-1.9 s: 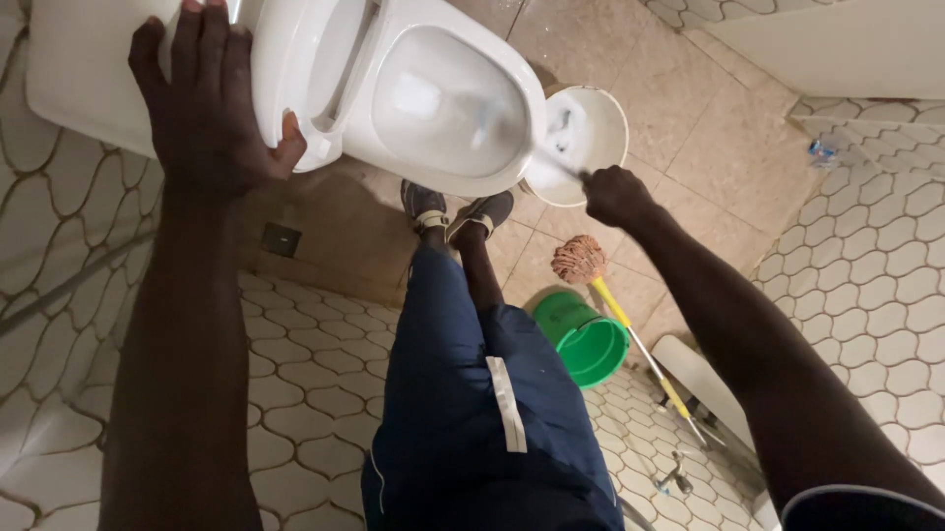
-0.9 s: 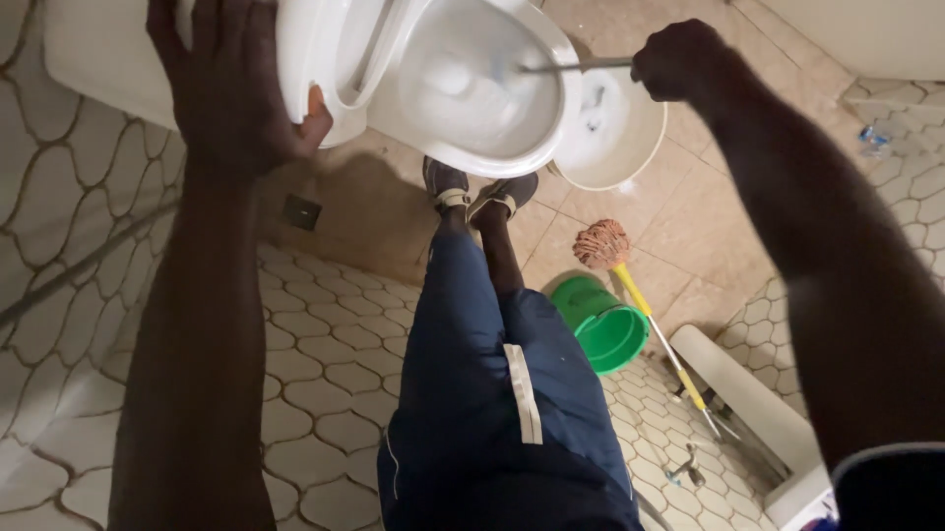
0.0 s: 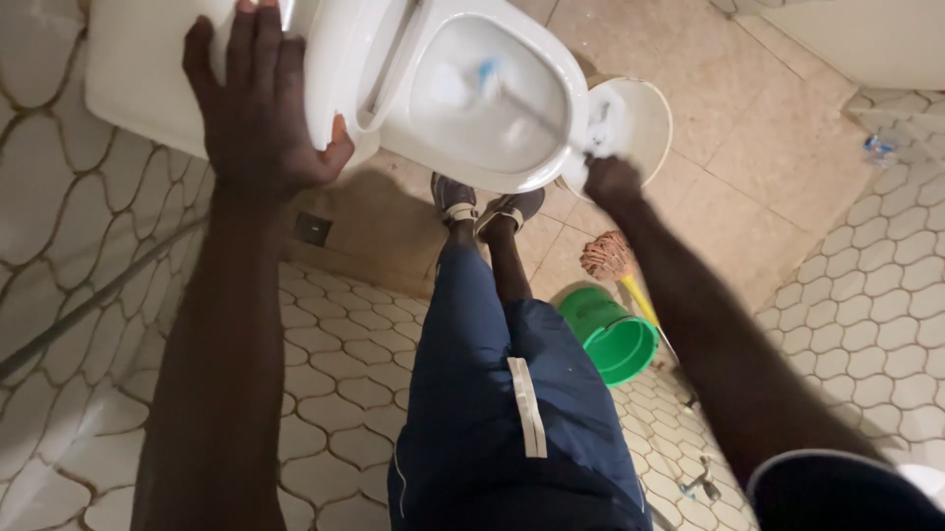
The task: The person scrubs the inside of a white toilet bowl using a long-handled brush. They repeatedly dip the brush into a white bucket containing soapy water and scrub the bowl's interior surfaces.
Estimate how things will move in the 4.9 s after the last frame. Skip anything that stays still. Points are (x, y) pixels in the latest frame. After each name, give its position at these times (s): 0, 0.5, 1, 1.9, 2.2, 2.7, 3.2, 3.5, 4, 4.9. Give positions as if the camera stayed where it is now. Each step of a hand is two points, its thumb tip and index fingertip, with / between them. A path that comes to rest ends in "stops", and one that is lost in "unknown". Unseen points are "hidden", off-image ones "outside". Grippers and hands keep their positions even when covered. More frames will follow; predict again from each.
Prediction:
long-handled toilet brush with blue and white head: (537, 118) (458, 131) (493, 121) (504, 110) (496, 113) (492, 123) (487, 129) (488, 139) (471, 153) (530, 189)
left hand: (321, 119)/(288, 51) (322, 119)/(287, 51) (333, 112)/(293, 39) (341, 115)/(300, 31) (337, 120)/(297, 38) (339, 126)/(300, 34) (345, 132)/(309, 36) (346, 134)/(297, 41) (348, 134)/(303, 36) (341, 131)/(296, 28)
right hand: (587, 159)/(594, 166) (462, 174)/(466, 171) (527, 113)/(517, 130) (541, 161)/(516, 156) (517, 157)/(496, 159) (529, 157)/(509, 162) (523, 151)/(501, 158) (512, 157)/(499, 165) (505, 172)/(490, 187) (581, 224)/(561, 237)

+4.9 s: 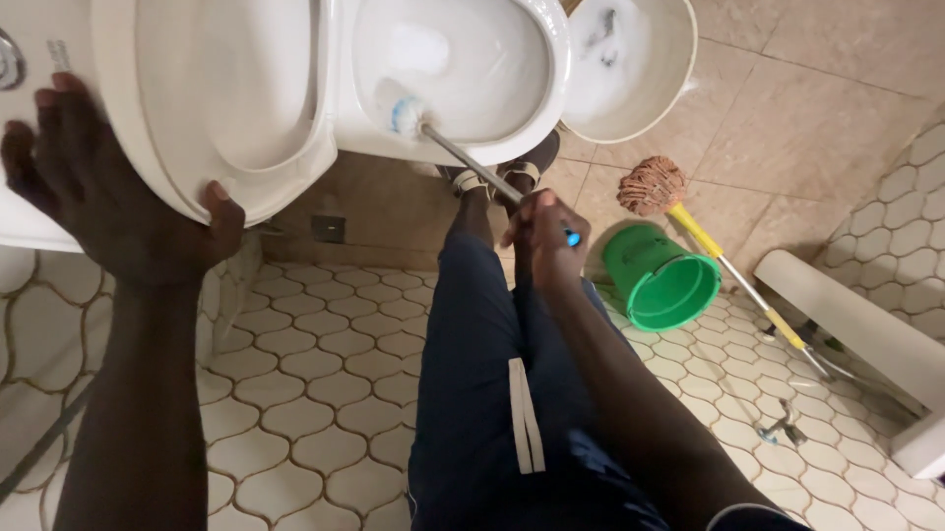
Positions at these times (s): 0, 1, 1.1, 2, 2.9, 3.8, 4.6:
long-handled toilet brush with blue and white head: (483, 173) (537, 159) (567, 152) (553, 83) (539, 41) (520, 50) (437, 92)
left hand: (210, 191)/(92, 95) (199, 173)/(90, 77) (209, 172)/(102, 83) (194, 156)/(87, 70) (194, 154)/(85, 62) (200, 167)/(86, 75) (200, 157)/(95, 77)
right hand: (552, 201)/(532, 222) (569, 222)/(566, 239) (601, 180)/(587, 210) (582, 86)/(589, 117) (588, 55)/(583, 97) (560, 42)/(554, 50) (480, 52)/(467, 82)

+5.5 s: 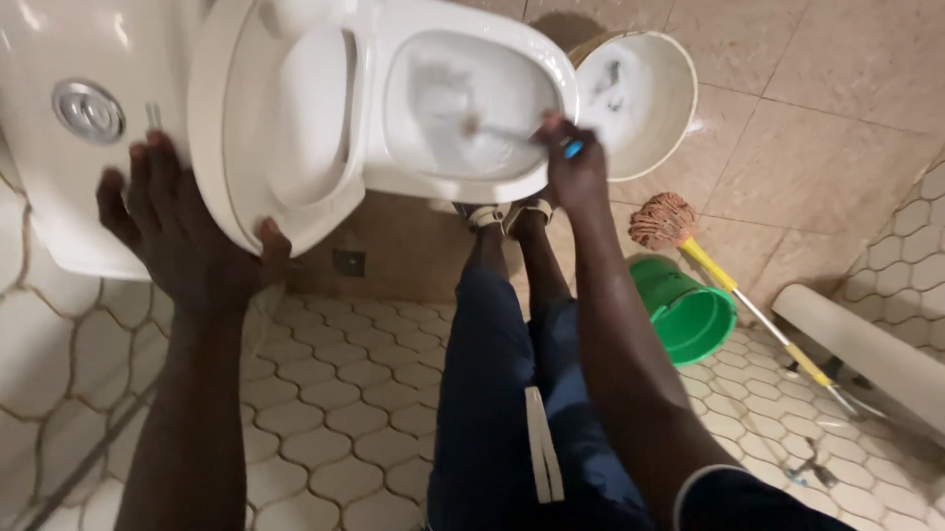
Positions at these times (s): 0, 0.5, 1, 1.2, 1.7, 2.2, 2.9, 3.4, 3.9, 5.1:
long-handled toilet brush with blue and white head: (511, 136) (489, 155) (485, 168) (532, 111) (453, 145) (536, 151) (540, 174) (496, 196) (541, 118) (512, 75)
left hand: (267, 217)/(191, 156) (269, 208)/(195, 153) (276, 211)/(198, 158) (275, 213)/(200, 158) (273, 210)/(201, 154) (273, 220)/(197, 161) (273, 223)/(201, 162) (270, 237)/(207, 196) (269, 225)/(204, 176) (265, 227)/(204, 188)
right hand: (554, 116)/(540, 134) (529, 167)/(524, 164) (536, 170)/(535, 187) (564, 141)/(544, 171) (509, 175)/(504, 190) (561, 174)/(549, 191) (586, 225)/(582, 208) (585, 233)/(583, 233) (611, 178)/(612, 164) (592, 79)/(582, 65)

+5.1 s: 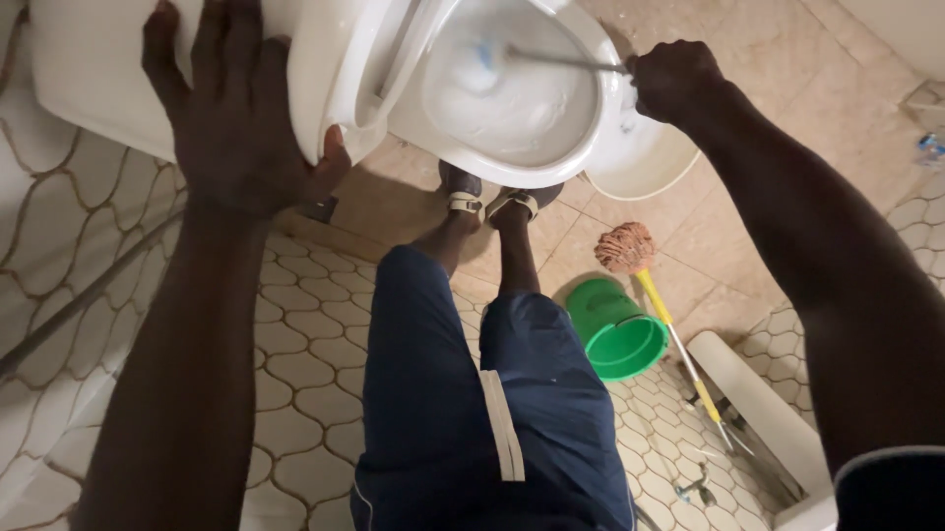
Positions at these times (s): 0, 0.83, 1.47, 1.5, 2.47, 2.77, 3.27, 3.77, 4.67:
long-handled toilet brush with blue and white head: (569, 60) (513, 70) (478, 139) (473, 144) (594, 137) (548, 174) (571, 180) (576, 182) (618, 83)
left hand: (329, 113)/(273, 41) (323, 125)/(274, 33) (330, 116)/(276, 37) (330, 117)/(274, 33) (334, 111)/(273, 15) (339, 109)/(284, 6) (332, 111)/(282, 5) (323, 116)/(275, 17) (340, 108)/(285, 19)
right hand: (641, 94)/(635, 77) (538, 125)/(540, 118) (519, 172)/(522, 158) (518, 175)/(521, 162) (623, 223)/(618, 213) (608, 233)/(602, 208) (645, 237)/(641, 224) (643, 240)/(640, 222) (668, 85)/(666, 69)

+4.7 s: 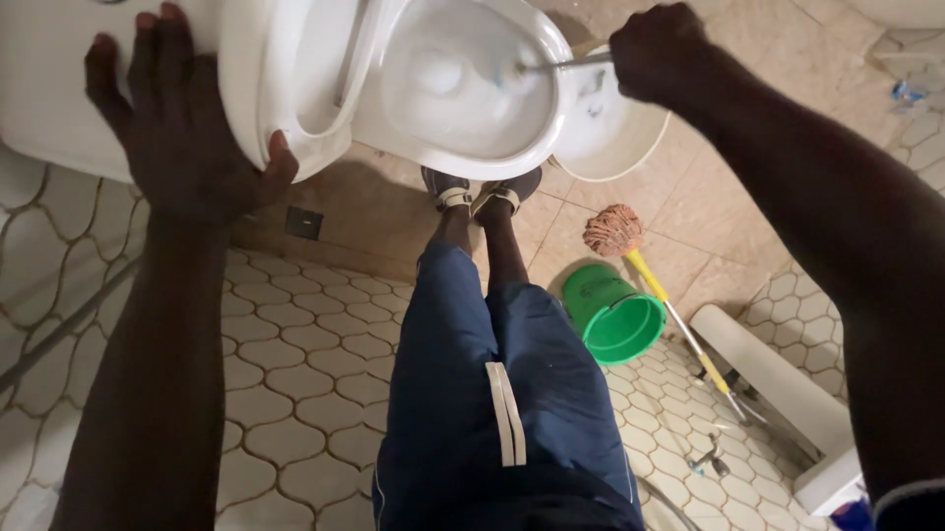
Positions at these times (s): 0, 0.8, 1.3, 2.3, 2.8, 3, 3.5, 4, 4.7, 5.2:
long-handled toilet brush with blue and white head: (571, 63) (573, 111) (436, 159) (546, 160) (560, 188) (547, 193) (562, 168) (558, 147) (522, 159) (484, 162)
left hand: (281, 124)/(213, 44) (272, 123)/(216, 49) (274, 126)/(216, 48) (288, 132)/(213, 23) (265, 144)/(182, 72) (276, 176)/(172, 128) (275, 311)/(235, 259) (281, 390)/(237, 368) (312, 400)/(270, 380) (302, 322)/(273, 296)
right hand: (620, 58)/(617, 43) (622, 149)/(630, 143) (469, 224)/(473, 221) (545, 229)/(557, 220) (568, 251)/(571, 242) (565, 250)/(568, 240) (588, 224)/(587, 218) (593, 193)/(592, 188) (572, 190)/(572, 184) (522, 216)/(527, 212)

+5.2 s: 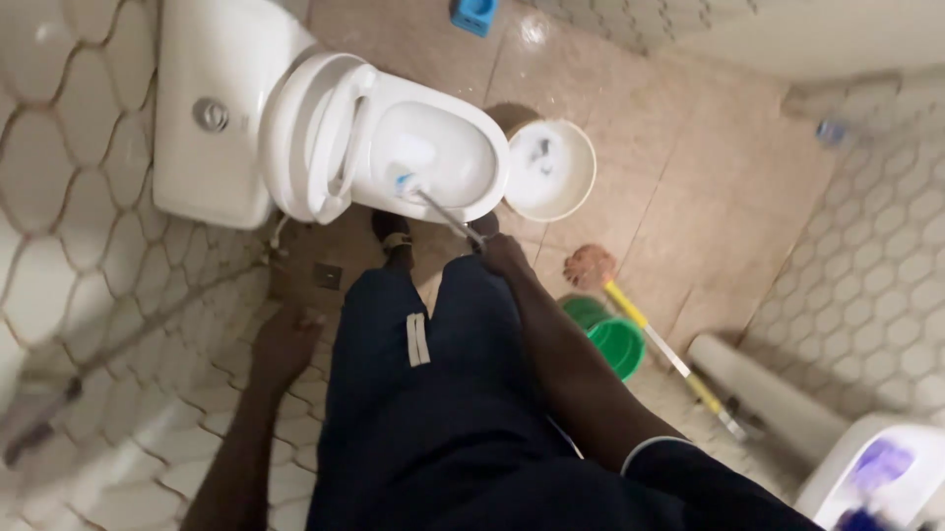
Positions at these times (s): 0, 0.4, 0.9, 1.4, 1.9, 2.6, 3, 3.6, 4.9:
long-handled toilet brush with blue and white head: (449, 218) (480, 206) (470, 210) (460, 217) (602, 217) (582, 208) (582, 170) (598, 183) (575, 207)
left hand: (319, 321)/(302, 308) (340, 152)/(317, 97) (328, 121)/(312, 93) (329, 118)/(321, 94) (313, 117)/(310, 86) (321, 101)/(313, 76) (263, 132)/(246, 134) (259, 145)/(243, 143) (317, 99)/(315, 68)
right hand: (480, 253)/(487, 252) (468, 257)/(474, 258) (453, 253)/(456, 249) (476, 263)/(474, 258) (594, 261)/(599, 262) (597, 247)/(598, 241) (583, 181)/(584, 184) (591, 218)/(593, 216) (596, 263)/(587, 259)

